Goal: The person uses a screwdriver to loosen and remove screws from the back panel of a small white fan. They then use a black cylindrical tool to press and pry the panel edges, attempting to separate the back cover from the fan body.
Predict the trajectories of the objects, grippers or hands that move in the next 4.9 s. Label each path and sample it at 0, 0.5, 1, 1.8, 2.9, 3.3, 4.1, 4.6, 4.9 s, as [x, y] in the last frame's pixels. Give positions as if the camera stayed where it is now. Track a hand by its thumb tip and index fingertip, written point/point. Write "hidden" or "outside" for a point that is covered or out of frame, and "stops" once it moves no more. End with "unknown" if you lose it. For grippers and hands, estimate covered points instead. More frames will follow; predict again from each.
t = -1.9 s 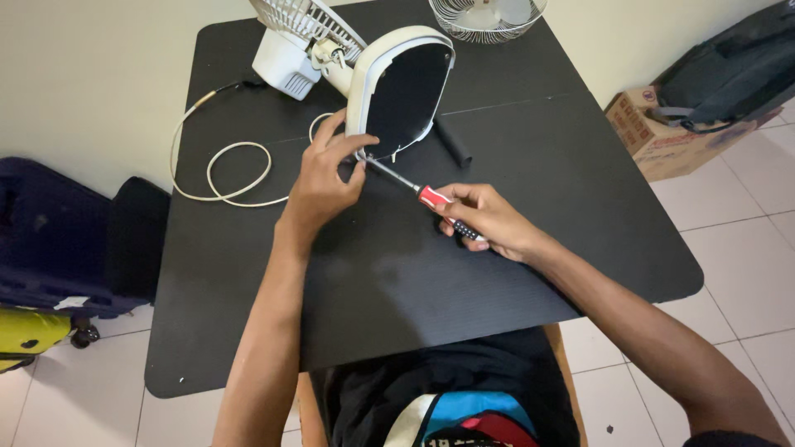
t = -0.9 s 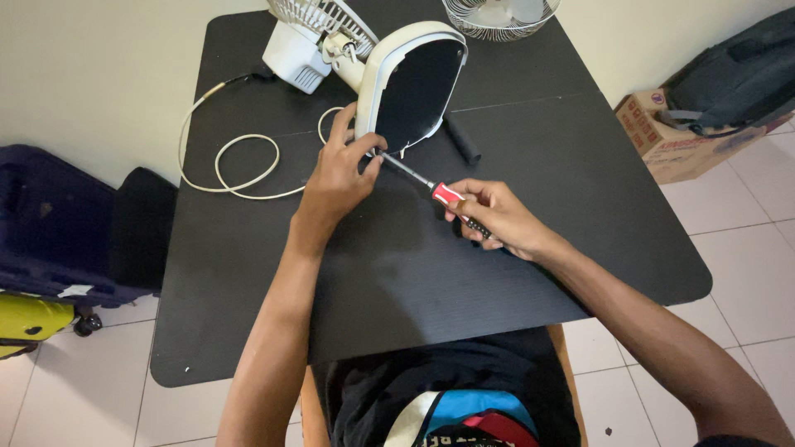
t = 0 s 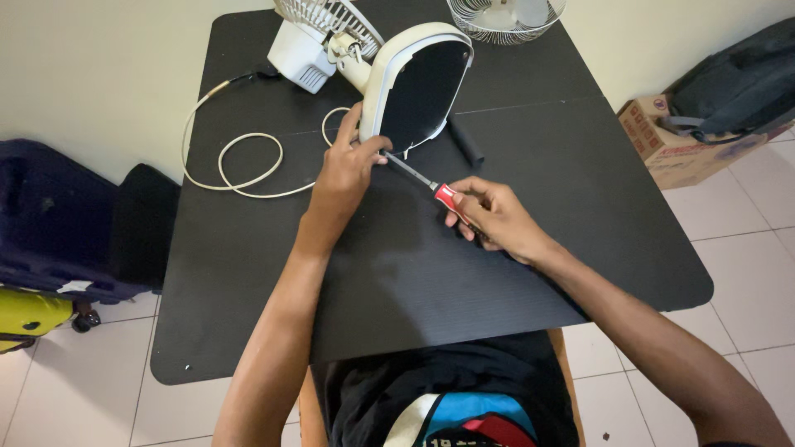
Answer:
screwdriver with stars-and-stripes handle: [446, 195] [444, 195] [448, 193] [448, 194] [448, 194] [451, 189] [448, 192] [445, 194] [476, 175]
right hand: [457, 198]/[444, 197] [453, 198]/[448, 187] [458, 191]/[464, 162] [462, 195]/[439, 192] [475, 186]/[447, 191] [483, 187]/[454, 182] [456, 196]/[441, 186] [463, 192]/[443, 185] [488, 181]/[471, 167]

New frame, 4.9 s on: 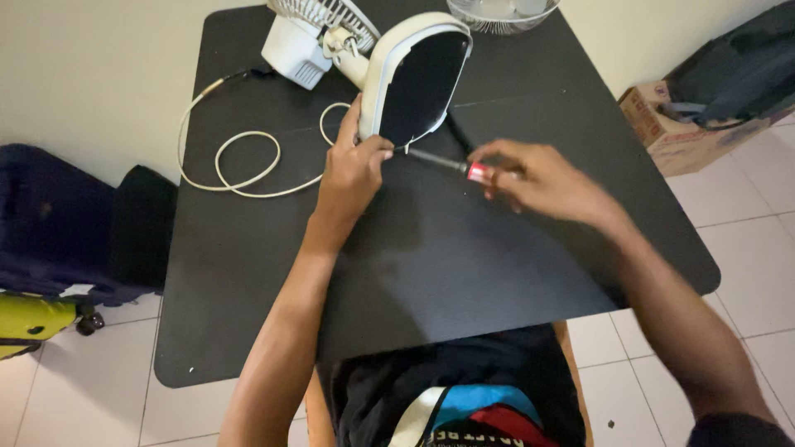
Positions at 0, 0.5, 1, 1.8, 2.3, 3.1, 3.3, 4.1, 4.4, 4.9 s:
small white fan: [379, 66] [379, 70] [381, 69] [381, 69] [381, 69] [375, 69] [373, 66] [348, 58] [353, 62] [373, 72]
screwdriver with stars-and-stripes handle: [476, 171] [463, 169] [481, 180] [476, 204] stops
small metal screw: hidden [377, 149] [402, 154] [443, 163] hidden hidden hidden hidden hidden hidden
left hand: [388, 153]/[387, 150] [397, 147]/[388, 143] [424, 165]/[432, 154] [429, 165]/[434, 157] [395, 148]/[342, 88] [382, 140]/[354, 96] [378, 133]/[348, 91] [361, 133]/[328, 92] [367, 137]/[333, 94] [375, 144]/[351, 101]
right hand: [488, 177]/[470, 164] [477, 181]/[456, 157] [466, 185]/[470, 169] [449, 170]/[444, 164] [458, 168]/[458, 162] [466, 160]/[468, 155] [460, 161]/[463, 160] [470, 168]/[473, 160] [469, 168]/[472, 164] [501, 132]/[508, 127]

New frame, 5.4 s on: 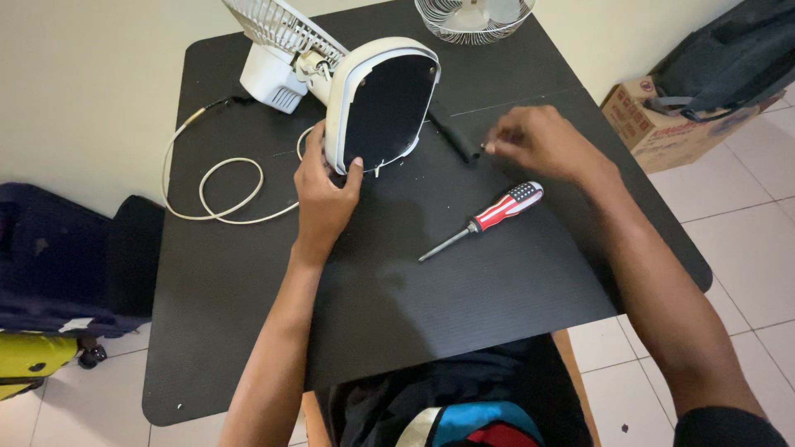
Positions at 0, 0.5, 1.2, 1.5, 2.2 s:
screwdriver with stars-and-stripes handle: [484, 220] [484, 216] [473, 171] [477, 166] [475, 164]
left hand: [360, 160]/[333, 120] [374, 164]/[322, 107] [379, 167]/[334, 109] [381, 168]/[340, 111] [379, 167]/[339, 112]
right hand: [489, 154]/[492, 148] [499, 227]/[490, 208] [482, 171]/[471, 166] [483, 164]/[477, 164] [481, 163]/[473, 166]

